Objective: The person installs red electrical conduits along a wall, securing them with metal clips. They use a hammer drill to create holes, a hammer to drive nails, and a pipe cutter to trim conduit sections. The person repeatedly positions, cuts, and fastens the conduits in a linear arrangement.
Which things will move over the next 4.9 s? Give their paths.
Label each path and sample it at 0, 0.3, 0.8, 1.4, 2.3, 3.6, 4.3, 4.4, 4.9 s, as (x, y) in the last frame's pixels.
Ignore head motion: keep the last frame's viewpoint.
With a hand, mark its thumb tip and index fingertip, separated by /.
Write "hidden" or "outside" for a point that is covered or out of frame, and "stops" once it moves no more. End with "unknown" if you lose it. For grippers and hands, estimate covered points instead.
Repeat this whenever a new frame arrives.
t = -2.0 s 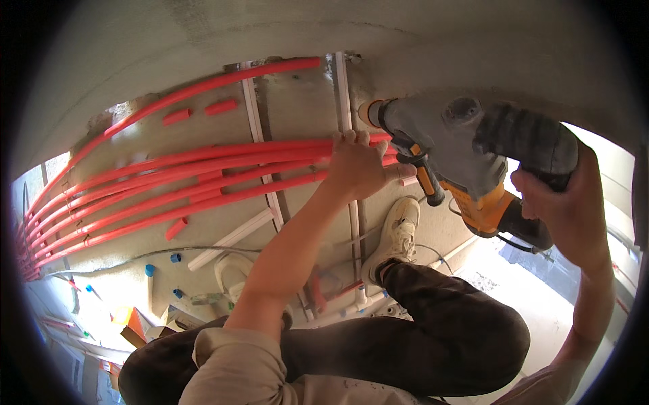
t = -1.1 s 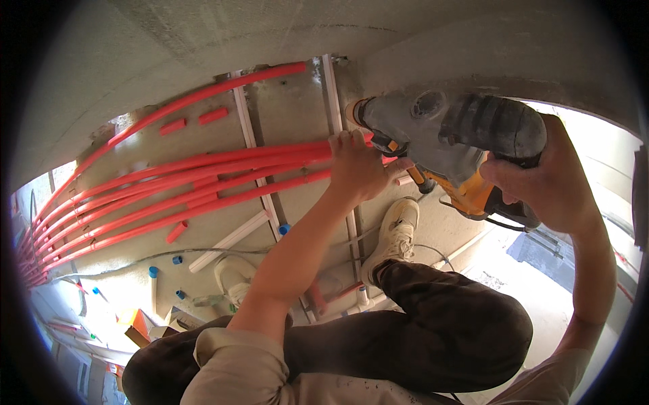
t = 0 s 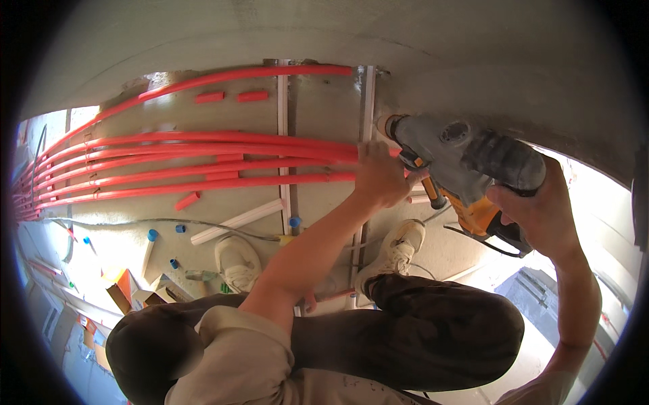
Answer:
grey and orange hammer drill: (461, 170) (458, 171) (460, 175) (520, 192) (455, 164) (429, 171) (400, 141) stops
bundle of long red conduits: (223, 159) (222, 159) (217, 157) (218, 153) (219, 152) (202, 162) (205, 155) (207, 159) (212, 158)
short red conduit piece: (253, 96) (253, 96) (253, 96) (253, 96) (259, 99) (244, 107) stops
left hand: (427, 174)/(394, 173) (417, 175)/(393, 163) (420, 175)/(393, 168) (411, 181)/(390, 152) (294, 103)/(285, 90) (307, 137)/(299, 138) (294, 132)/(289, 126) (295, 131)/(292, 129) (289, 118)/(279, 112)
right hand: (494, 191)/(495, 173) (491, 193)/(489, 177) (492, 198)/(488, 185) (579, 251)/(598, 198) (504, 206)/(521, 162) (504, 213)/(524, 152) (477, 171)/(491, 90) (479, 181)/(489, 104) (482, 176)/(494, 99)

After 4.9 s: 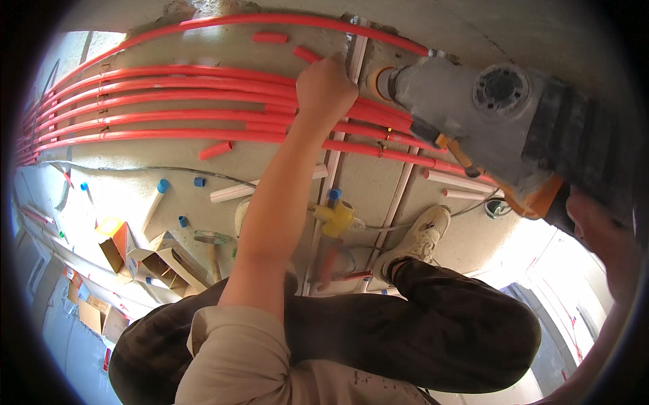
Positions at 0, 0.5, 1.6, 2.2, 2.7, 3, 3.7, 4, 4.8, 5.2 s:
grey and orange hammer drill: (502, 132) (517, 150) (477, 114) (471, 103) (463, 104) (460, 105) (455, 100) (481, 103) (536, 283) (491, 246)
bundle of long red conduits: (253, 106) (251, 106) (247, 104) (254, 104) (254, 107) (253, 108) (253, 103) (257, 103) (271, 87) (253, 85)
left hand: (351, 82)/(340, 74) (350, 85)/(340, 78) (353, 76)/(342, 77) (349, 86)/(346, 83) (342, 86)/(344, 82) (347, 83)/(345, 82) (350, 76)/(341, 79) (342, 80)/(337, 80) (310, 58)/(310, 57) (298, 41)/(298, 36)
right hand: (567, 187)/(579, 127) (578, 198)/(594, 140) (557, 179)/(566, 79) (529, 168)/(530, 93) (518, 166)/(519, 108) (518, 149)/(515, 106) (511, 153)/(507, 95) (557, 171)/(547, 123) (553, 303)/(552, 303) (489, 270)/(489, 267)

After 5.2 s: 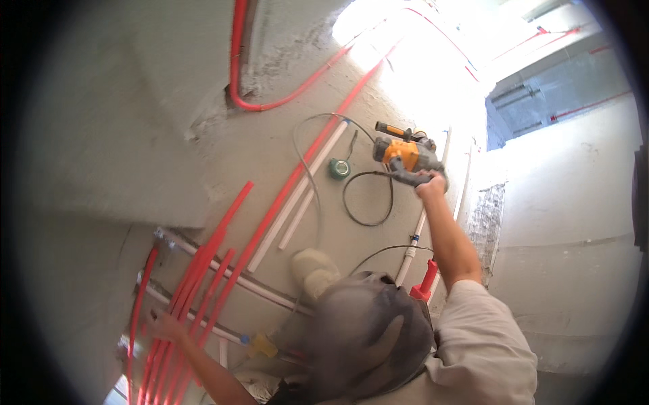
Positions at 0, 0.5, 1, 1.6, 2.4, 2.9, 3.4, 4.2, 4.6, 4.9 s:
grey and orange hammer drill: (406, 156) (388, 167) stops
wooden-handled hammer: outside outside outside outside hidden hidden (171, 350) (237, 345) (232, 350) (233, 349)
bunch of green wall plugs: outside outside outside outside outside hidden hidden (214, 403) (221, 403) (227, 404)
left hand: (151, 308)/(150, 305) (132, 290)/(126, 279) (178, 371)/(164, 356) (227, 403)/(223, 401) outside (273, 401)/(264, 404) (268, 396)/(252, 394) (221, 404)/(210, 402) outside/(220, 401) outside/(227, 400)
right hand: (430, 168)/(428, 167) (402, 196)/(393, 201) (277, 298)/(271, 294) (291, 294)/(289, 290) (247, 380)/(243, 375) (263, 379)/(261, 374) (181, 383)/(177, 372) (219, 396)/(217, 391) (226, 397)/(221, 394) (228, 400)/(222, 397)

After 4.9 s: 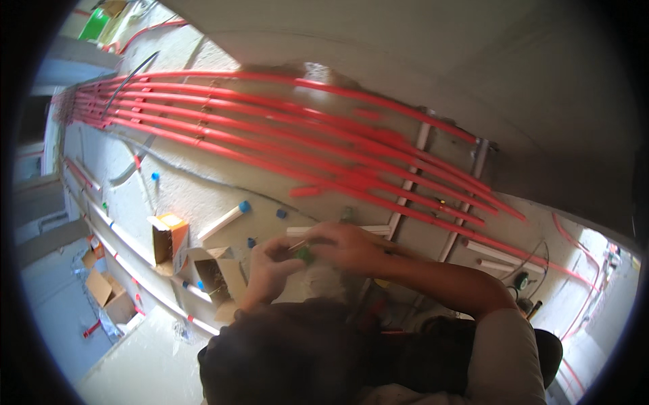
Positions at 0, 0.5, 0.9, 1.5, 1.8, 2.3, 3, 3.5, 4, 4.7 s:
wooden-handled hammer: (385, 244) (366, 232) (396, 249) (390, 222) (469, 179) (449, 202) stops
bundle of long red conduits: (345, 157) (345, 157) (345, 157) (345, 157) (345, 157) (342, 172) stops
bunch of green wall plugs: (303, 253) (277, 261) (280, 260) stops
small green wall plugs: hidden hidden hidden (417, 130) (403, 132) (399, 147) (414, 138) (410, 135) hidden hidden
left hand: (301, 263)/(301, 246) (282, 265)/(278, 256) (333, 246)/(337, 238) (416, 128)/(426, 128) (403, 133)/(409, 132) (398, 148)/(405, 149) (415, 140)/(423, 138) (420, 145)/(419, 143) (413, 151)/(415, 150) (409, 151)/(411, 154)
right hand: (312, 253)/(304, 240) (345, 233)/(341, 230) (341, 254)/(339, 235) (413, 257)/(413, 245) (465, 213)/(467, 209) (452, 239)/(457, 229) (448, 237)/(455, 224) stops

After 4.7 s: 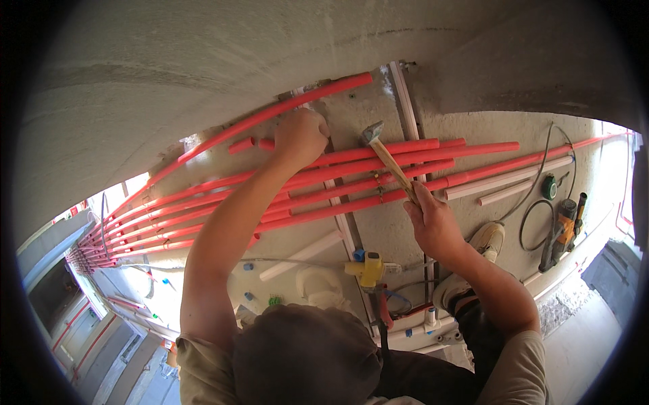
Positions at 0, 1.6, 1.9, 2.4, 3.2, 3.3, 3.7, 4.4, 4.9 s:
wooden-handled hammer: (390, 162) (380, 134) (387, 126) (406, 140) (419, 143) (387, 137) (418, 135) (409, 130) (425, 154)
bundle of long red conduits: (284, 194) (265, 203) (265, 204) (262, 207) (266, 207) (266, 208) (264, 207) (272, 202) (305, 187)
left hand: (318, 137)/(324, 137) (333, 171)/(327, 181) (334, 169)/(329, 180) (336, 168)/(328, 182) (340, 171)/(332, 182) (339, 169)/(331, 182) (338, 170)/(330, 181) (335, 166)/(328, 175) (317, 146)/(315, 146)
right hand: (409, 206)/(413, 185) (412, 145)/(406, 132) (421, 141)/(420, 132) (425, 137)/(422, 130) (427, 140)/(426, 133) (426, 139)/(422, 132) (431, 137)/(426, 127) (437, 139)/(437, 130) (449, 188)/(450, 160)

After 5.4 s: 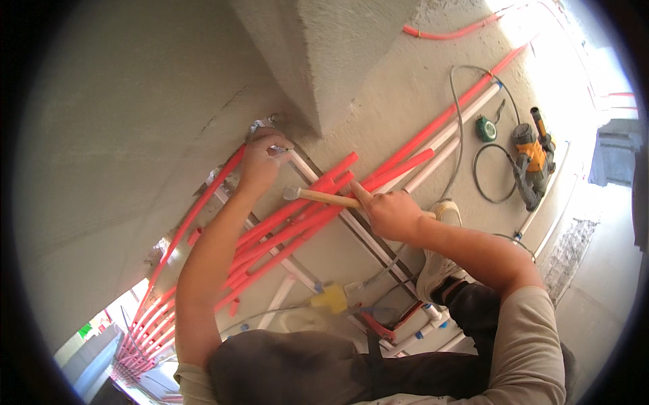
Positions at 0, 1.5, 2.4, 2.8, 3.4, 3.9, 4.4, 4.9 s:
wooden-handled hammer: (333, 199) (330, 203) (330, 196) (331, 192) (367, 137) (376, 130) (375, 129) (351, 132)
bundle of long red conduits: (259, 246) (265, 247) (259, 249) (241, 257) (238, 265) stops
left hand: (286, 154)/(288, 143) (303, 160)/(297, 162) (300, 153)/(300, 152) (288, 194)/(285, 199) (304, 201)/(300, 211) stops
right hand: (370, 212)/(357, 180) (372, 213)/(350, 186) (372, 205)/(353, 182) (369, 199)/(356, 176) (387, 137)/(395, 128) (383, 137)/(390, 126) (384, 134)/(389, 124) (377, 127)/(382, 118)

